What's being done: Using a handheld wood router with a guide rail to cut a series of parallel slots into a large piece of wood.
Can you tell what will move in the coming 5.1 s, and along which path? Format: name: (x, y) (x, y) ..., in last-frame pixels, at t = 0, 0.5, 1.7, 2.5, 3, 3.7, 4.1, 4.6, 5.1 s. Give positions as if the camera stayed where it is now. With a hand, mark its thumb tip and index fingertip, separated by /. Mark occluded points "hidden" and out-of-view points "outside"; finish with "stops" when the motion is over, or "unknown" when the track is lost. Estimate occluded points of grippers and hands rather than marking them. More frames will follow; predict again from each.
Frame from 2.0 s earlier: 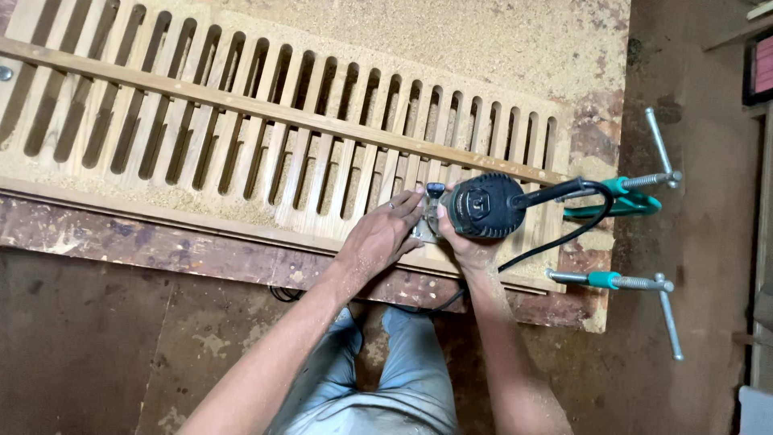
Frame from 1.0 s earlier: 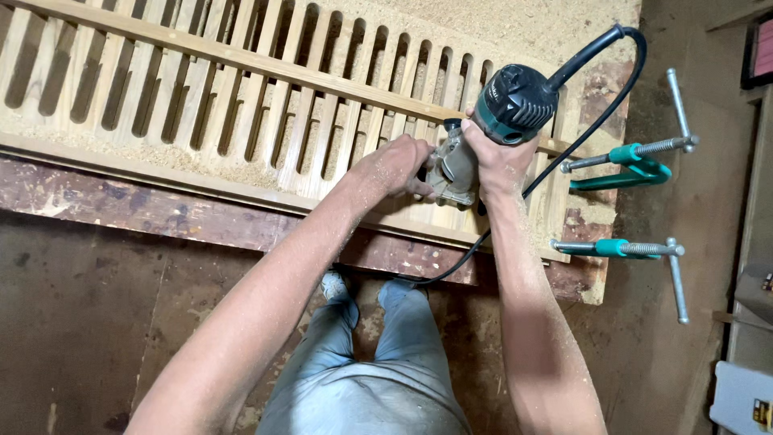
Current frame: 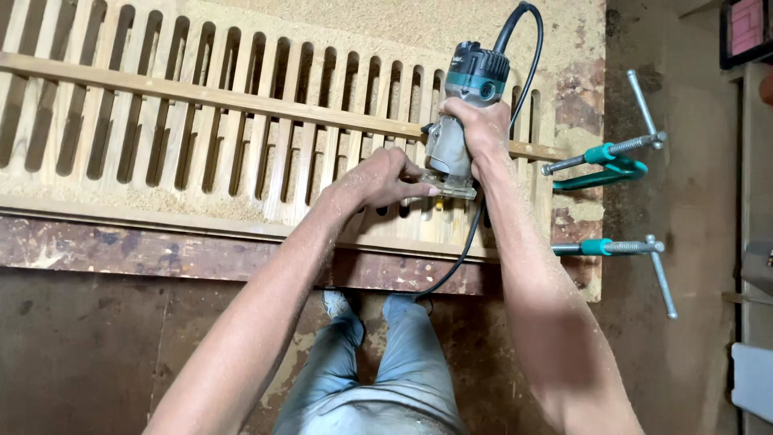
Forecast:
black and teal corded wood router: (466, 111) (481, 118) (491, 184) (489, 184) (491, 181) (494, 170) (490, 172) (492, 167) (493, 162)
left hand: (437, 195)/(426, 184) (449, 203)/(436, 186) (432, 229)/(434, 196) (433, 224)/(432, 191) (433, 217)/(432, 187) (438, 209)/(435, 176) (436, 208)/(432, 179) (441, 199)/(434, 172) (441, 197)/(434, 167)
right hand: (434, 107)/(451, 103) (451, 113)/(470, 105) (453, 183)/(470, 164) (450, 179)/(472, 161) (452, 177)/(472, 159) (452, 166)/(471, 149) (449, 168)/(467, 153) (451, 160)/(470, 143) (449, 156)/(478, 136)

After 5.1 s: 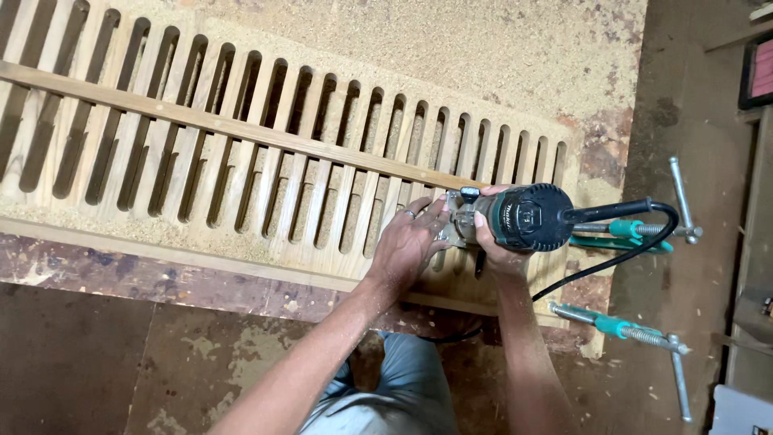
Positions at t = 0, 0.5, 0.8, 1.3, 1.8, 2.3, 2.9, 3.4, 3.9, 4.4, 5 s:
black and teal corded wood router: (511, 220) (515, 219) (515, 214) (506, 219) (507, 208) (503, 233) (496, 236) (498, 229) (498, 258) (499, 226) (496, 252)
left hand: (451, 244)/(448, 210) (455, 246)/(452, 213) (453, 245)/(452, 211) (452, 250)/(450, 219) (452, 242)/(452, 213) (447, 264)/(449, 233) (479, 332)/(481, 307) (365, 300)/(363, 276) (446, 330)/(447, 313) (427, 326)/(434, 295) (444, 312)/(450, 227)
right hand: (466, 210)/(500, 196) (468, 218)/(516, 193) (469, 220)/(528, 195) (464, 231)/(490, 210) (463, 222)/(488, 202) (459, 248)/(487, 231) (454, 251)/(487, 230) (460, 243)/(484, 228) (461, 246)/(485, 234) (460, 247)/(485, 221) (445, 258)/(474, 236)

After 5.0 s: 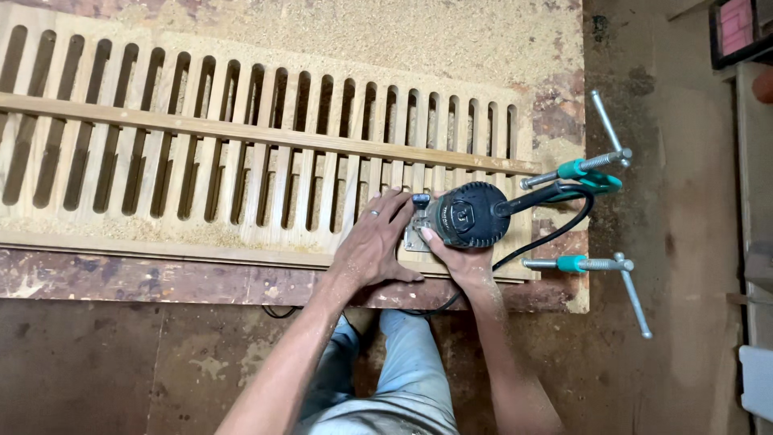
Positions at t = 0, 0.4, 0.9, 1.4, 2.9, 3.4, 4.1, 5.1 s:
black and teal corded wood router: (459, 217) (459, 229) (463, 234) (458, 236) (464, 201) (468, 186) (469, 177) (473, 200)
left hand: (419, 283)/(414, 201) (414, 279)/(413, 214) (416, 280)/(415, 211) (418, 285)/(410, 212) (430, 286)/(407, 202) (427, 285)/(409, 204) (432, 237)/(413, 194) (412, 235)/(418, 213)
right hand: (412, 230)/(435, 204) (414, 235)/(433, 212) (421, 244)/(439, 222) (419, 242)/(435, 224) (403, 201)/(442, 177) (419, 188)/(446, 165) (408, 181)/(450, 152) (429, 191)/(453, 180)

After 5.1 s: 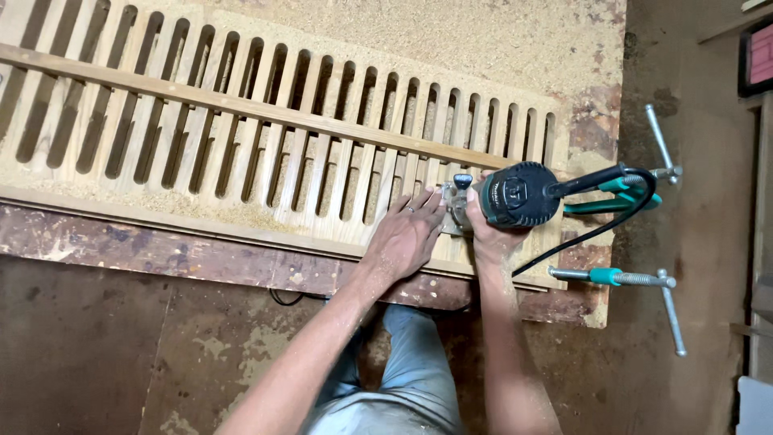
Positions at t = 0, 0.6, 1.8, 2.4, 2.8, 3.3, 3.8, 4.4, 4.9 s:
black and teal corded wood router: (505, 199) (498, 240) (500, 175) (491, 220) (493, 234) (489, 209) (498, 175) (496, 192) (494, 211)
left hand: (439, 229)/(445, 209) (427, 253)/(440, 241) (447, 208)/(448, 178) (443, 247)/(443, 215) (439, 249)/(444, 225) (433, 241)/(438, 202) (442, 211)/(445, 173) (449, 225)/(450, 194) (444, 246)/(446, 210)
right hand: (461, 186)/(487, 178) (460, 225)/(484, 215) (459, 181)/(476, 161) (454, 219)/(467, 206) (457, 227)/(469, 216) (454, 206)/(467, 190) (462, 174)/(475, 161) (460, 192)/(473, 179) (458, 208)/(469, 194)

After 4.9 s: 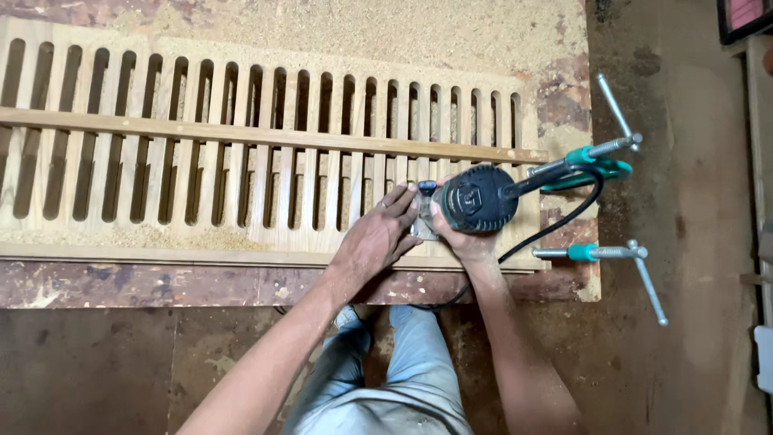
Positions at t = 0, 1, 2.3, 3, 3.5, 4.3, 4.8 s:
black and teal corded wood router: (466, 203) (465, 146) (479, 139) (488, 181) (492, 201) (493, 202) (494, 193)
left hand: (422, 244)/(420, 207) (419, 229)/(411, 207) (454, 221)/(439, 204) (448, 244)/(442, 210) (441, 244)/(438, 211) (441, 236)/(436, 206) (441, 227)/(436, 198)
right hand: (430, 205)/(439, 190) (428, 144)/(443, 143) (448, 133)/(467, 125) (445, 182)/(494, 153) (451, 203)/(463, 188) (452, 198)/(472, 182) (451, 190)/(468, 174)

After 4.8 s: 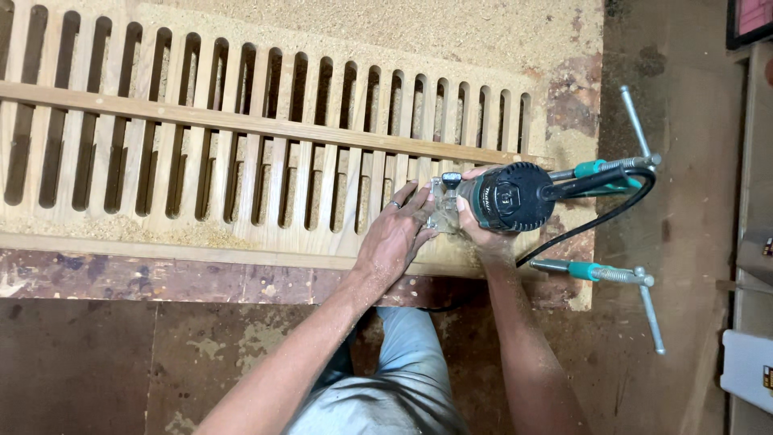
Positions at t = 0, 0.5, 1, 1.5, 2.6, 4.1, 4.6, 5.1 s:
black and teal corded wood router: (498, 201) (493, 198) (496, 191) (499, 178) (488, 167) (481, 194) (481, 219) (482, 187)
left hand: (439, 230)/(436, 199) (443, 234)/(434, 198) (439, 224)/(433, 194) (440, 214)/(435, 183) (450, 213)/(440, 183) (381, 282)/(355, 243) (448, 295)/(427, 222) (448, 304)/(459, 269)
right hand: (454, 197)/(474, 180) (452, 196)/(466, 177) (455, 190)/(474, 173) (454, 175)/(472, 161) (450, 190)/(473, 164) (446, 210)/(467, 202) (445, 241)/(456, 223) (439, 212)/(465, 187)

